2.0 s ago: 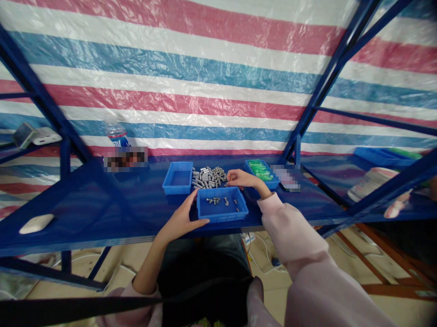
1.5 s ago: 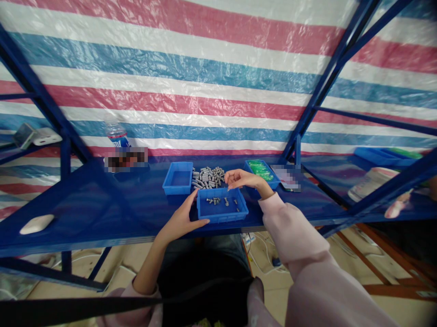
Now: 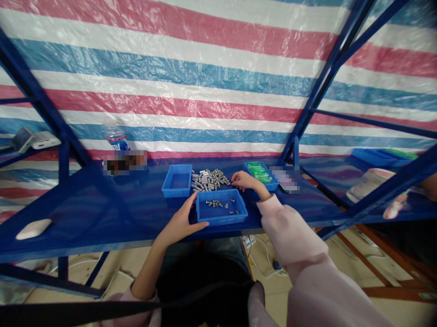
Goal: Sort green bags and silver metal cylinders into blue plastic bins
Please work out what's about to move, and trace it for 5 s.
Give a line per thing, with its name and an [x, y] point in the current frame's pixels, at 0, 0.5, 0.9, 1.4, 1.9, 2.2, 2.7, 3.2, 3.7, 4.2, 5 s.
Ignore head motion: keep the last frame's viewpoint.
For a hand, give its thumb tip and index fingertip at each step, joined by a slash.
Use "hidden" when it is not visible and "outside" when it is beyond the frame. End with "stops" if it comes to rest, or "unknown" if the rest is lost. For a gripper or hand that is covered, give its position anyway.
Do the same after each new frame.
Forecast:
large blue plastic bin: [221, 206] [221, 206] [221, 207] [221, 206] [221, 206] [221, 206] [224, 217] [224, 216] [223, 210] stops
small silver metal cylinder: [232, 183] [233, 180] [233, 179] [233, 178] [223, 180] hidden hidden hidden hidden hidden hidden
right hand: [232, 184]/[232, 184] [232, 180]/[234, 179] [233, 180]/[234, 179] [235, 180]/[231, 181] [225, 184]/[221, 179] [227, 188]/[221, 183] [226, 184]/[227, 181] [224, 195]/[223, 193] [225, 190]/[222, 188] [225, 196]/[220, 194] [219, 187]/[216, 184]

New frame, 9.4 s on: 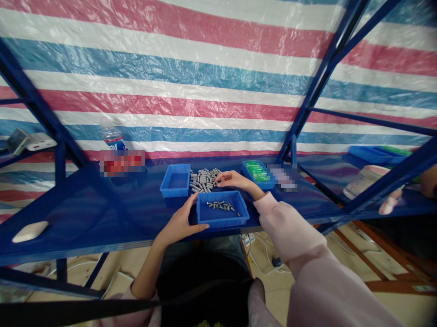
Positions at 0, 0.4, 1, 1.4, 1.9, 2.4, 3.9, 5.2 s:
small silver metal cylinder: hidden hidden hidden hidden hidden hidden [215, 185] [222, 193]
right hand: [218, 186]/[215, 183] [217, 190]/[217, 184] [217, 187]/[217, 185] [219, 188]/[217, 186] [222, 190]/[222, 190] [221, 183]/[218, 183] [215, 189]/[214, 184] [224, 196]/[221, 195]

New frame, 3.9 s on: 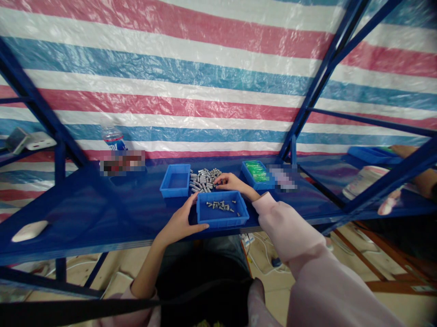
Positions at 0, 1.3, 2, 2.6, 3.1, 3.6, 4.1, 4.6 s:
large blue plastic bin: [222, 209] [222, 209] [217, 205] [214, 202] [217, 208] stops
small silver metal cylinder: [215, 185] [222, 193] hidden hidden hidden hidden hidden hidden
small silver metal cylinder: hidden hidden [228, 179] [229, 179] [229, 181] [225, 182] [223, 185] [222, 204]
left hand: [207, 225]/[198, 192] [207, 225]/[197, 191] [205, 225]/[197, 207] [204, 226]/[193, 209] [205, 229]/[197, 209] [205, 229]/[201, 208] stops
right hand: [215, 188]/[214, 184] [224, 196]/[221, 195] [225, 181]/[228, 178] [227, 183]/[228, 180] [228, 185]/[228, 182] [225, 185]/[224, 181] [228, 189]/[221, 184] [227, 191]/[221, 186]

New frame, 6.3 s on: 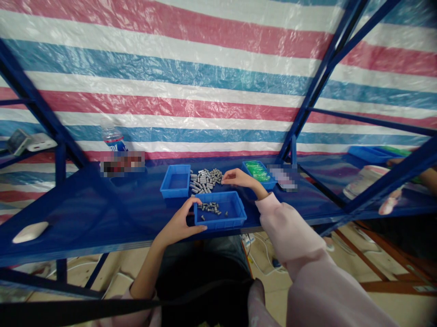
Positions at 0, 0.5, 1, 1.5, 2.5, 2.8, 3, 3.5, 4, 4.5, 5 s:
small silver metal cylinder: [223, 181] [225, 193] hidden hidden hidden hidden hidden hidden hidden hidden hidden
small silver metal cylinder: hidden hidden hidden hidden hidden hidden [224, 179] [226, 179] [220, 182] [224, 195] hidden
right hand: [222, 183]/[223, 184] [227, 195]/[224, 193] [221, 186]/[222, 186] [220, 187]/[222, 187] [222, 188]/[218, 185] [223, 182]/[221, 177] [225, 182]/[221, 178] [229, 180]/[226, 180] [221, 184]/[221, 183] [228, 197]/[225, 194] [222, 182]/[222, 178]

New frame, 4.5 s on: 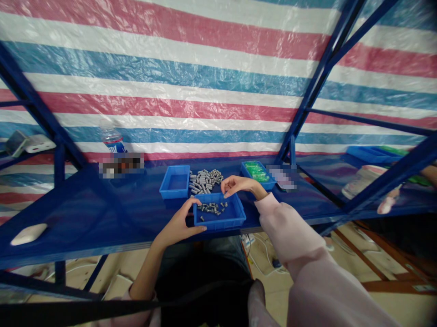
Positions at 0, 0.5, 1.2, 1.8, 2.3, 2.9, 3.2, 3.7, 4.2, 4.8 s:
small silver metal cylinder: hidden [222, 179] [228, 179] [225, 192] [231, 215] hidden hidden hidden hidden hidden
small silver metal cylinder: hidden hidden hidden hidden hidden [222, 181] [223, 182] [221, 183] [225, 195] hidden
right hand: [227, 198]/[224, 194] [221, 183]/[222, 179] [227, 181]/[228, 181] [229, 194]/[225, 190] [224, 190]/[221, 187] [223, 183]/[220, 180] [224, 184]/[223, 183] [222, 187]/[220, 186] [227, 196]/[225, 194] [220, 184]/[216, 175]

